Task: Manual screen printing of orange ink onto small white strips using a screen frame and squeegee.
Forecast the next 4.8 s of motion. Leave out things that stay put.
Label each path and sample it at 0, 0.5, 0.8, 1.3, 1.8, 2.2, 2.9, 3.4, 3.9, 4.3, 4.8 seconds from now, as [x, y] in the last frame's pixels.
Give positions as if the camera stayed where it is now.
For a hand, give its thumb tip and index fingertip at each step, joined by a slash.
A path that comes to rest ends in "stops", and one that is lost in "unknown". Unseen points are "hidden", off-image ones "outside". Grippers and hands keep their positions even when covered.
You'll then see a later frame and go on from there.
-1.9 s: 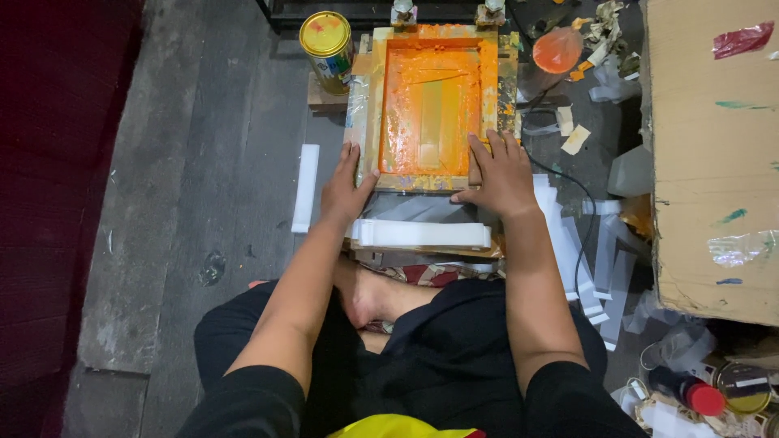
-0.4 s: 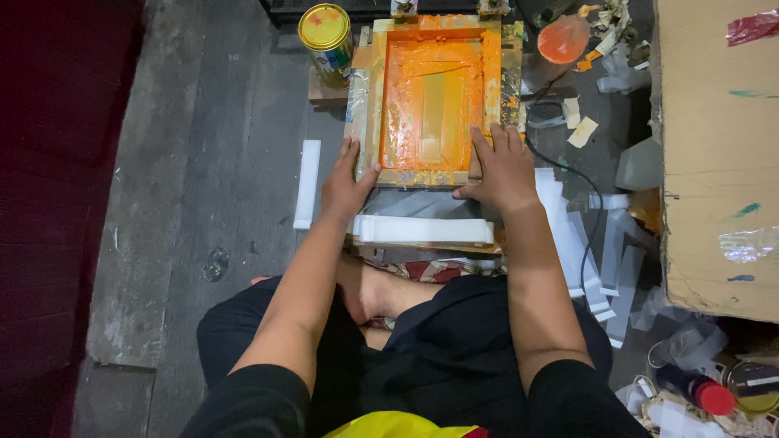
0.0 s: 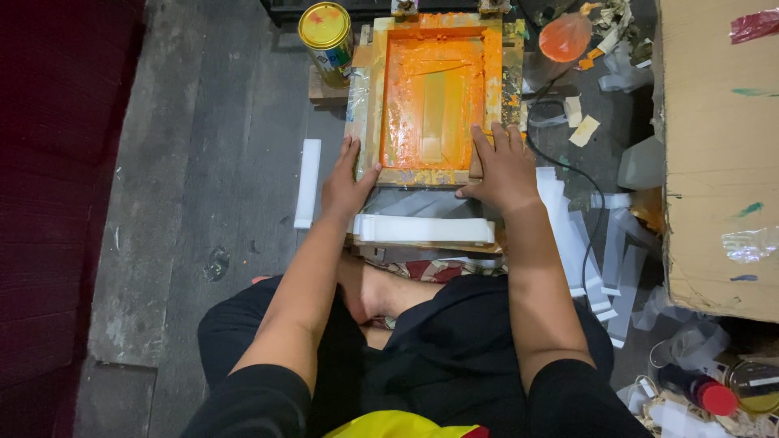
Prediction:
small wooden squeegee: [480, 158] [480, 166] [479, 169] [487, 162] [491, 150] [478, 153] [445, 130] [438, 130] [434, 148] [436, 126] [436, 132]
right hand: [462, 194]/[475, 126] [474, 191]/[475, 135] [477, 193]/[473, 142] [493, 180]/[480, 148] [491, 175]/[484, 151] [485, 172]/[476, 151] [448, 136]/[430, 115] [443, 138]/[430, 115] [446, 154]/[435, 150] [442, 133]/[431, 115] [438, 143]/[429, 116]

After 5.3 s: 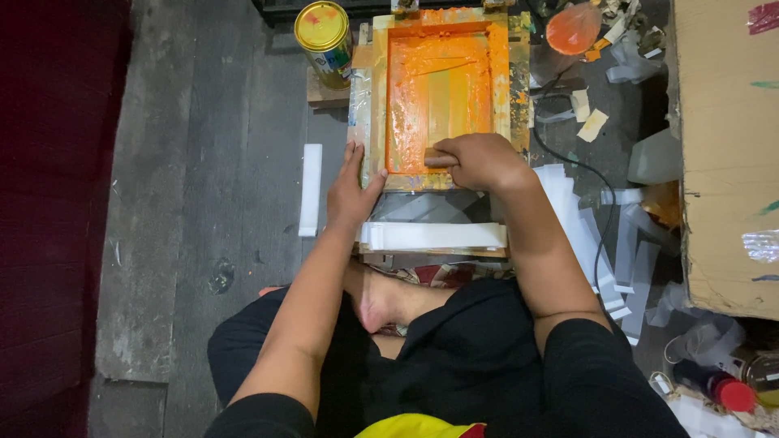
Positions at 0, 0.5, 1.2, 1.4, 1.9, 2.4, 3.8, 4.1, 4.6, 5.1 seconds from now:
small wooden squeegee: [444, 157] [443, 168] [443, 156] [446, 125] [443, 138] [442, 136] [446, 137] [442, 158] [444, 132] [442, 150]
right hand: [454, 164]/[437, 148] [459, 173]/[436, 165] [454, 164]/[436, 153] [454, 136]/[437, 112] [446, 147]/[432, 120] [454, 141]/[439, 132] [452, 147]/[438, 121] [455, 167]/[451, 171] [446, 142]/[435, 111] [451, 156]/[451, 162]

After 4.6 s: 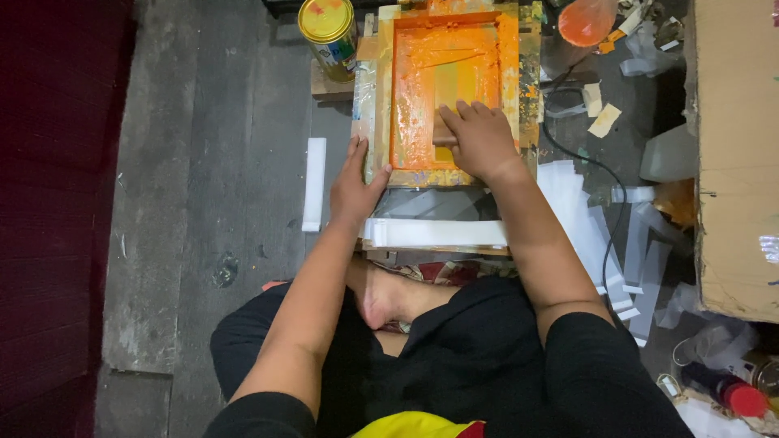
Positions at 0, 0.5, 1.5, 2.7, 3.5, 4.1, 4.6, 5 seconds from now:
small wooden squeegee: [452, 128] [449, 147] [450, 128] [451, 124] [454, 116] [444, 157] [449, 132] [447, 154]
right hand: [453, 138]/[442, 106] [458, 153]/[458, 159] [457, 140]/[443, 124] [454, 139]/[440, 105] [453, 127]/[445, 104] [446, 165]/[440, 162] [449, 146]/[439, 116] [454, 161]/[444, 160]

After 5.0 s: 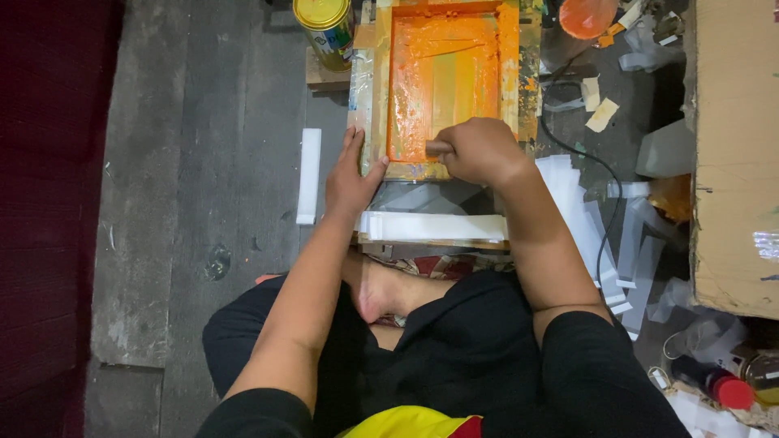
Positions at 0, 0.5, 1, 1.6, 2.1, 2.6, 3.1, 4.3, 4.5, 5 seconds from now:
small wooden squeegee: [446, 147] [453, 118] [448, 135] [449, 151] [451, 100] [446, 148] [440, 102] [445, 141] [464, 157] [518, 145]
right hand: [452, 155]/[442, 153] [452, 130]/[440, 102] [454, 145]/[439, 135] [452, 161]/[446, 151] [450, 111]/[439, 84] [456, 156]/[446, 154] [447, 120]/[433, 89] [452, 159]/[447, 139] [485, 172]/[463, 151] [527, 167]/[507, 127]

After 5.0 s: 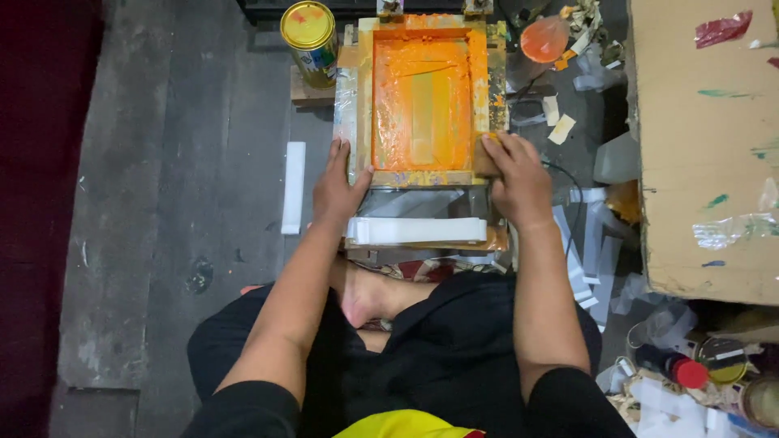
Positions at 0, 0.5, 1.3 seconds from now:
left hand: [371, 168]/[346, 144] [383, 187]/[348, 144] [389, 197]/[348, 145]
right hand: [502, 174]/[483, 139] [464, 194]/[468, 145] [458, 186]/[465, 147]

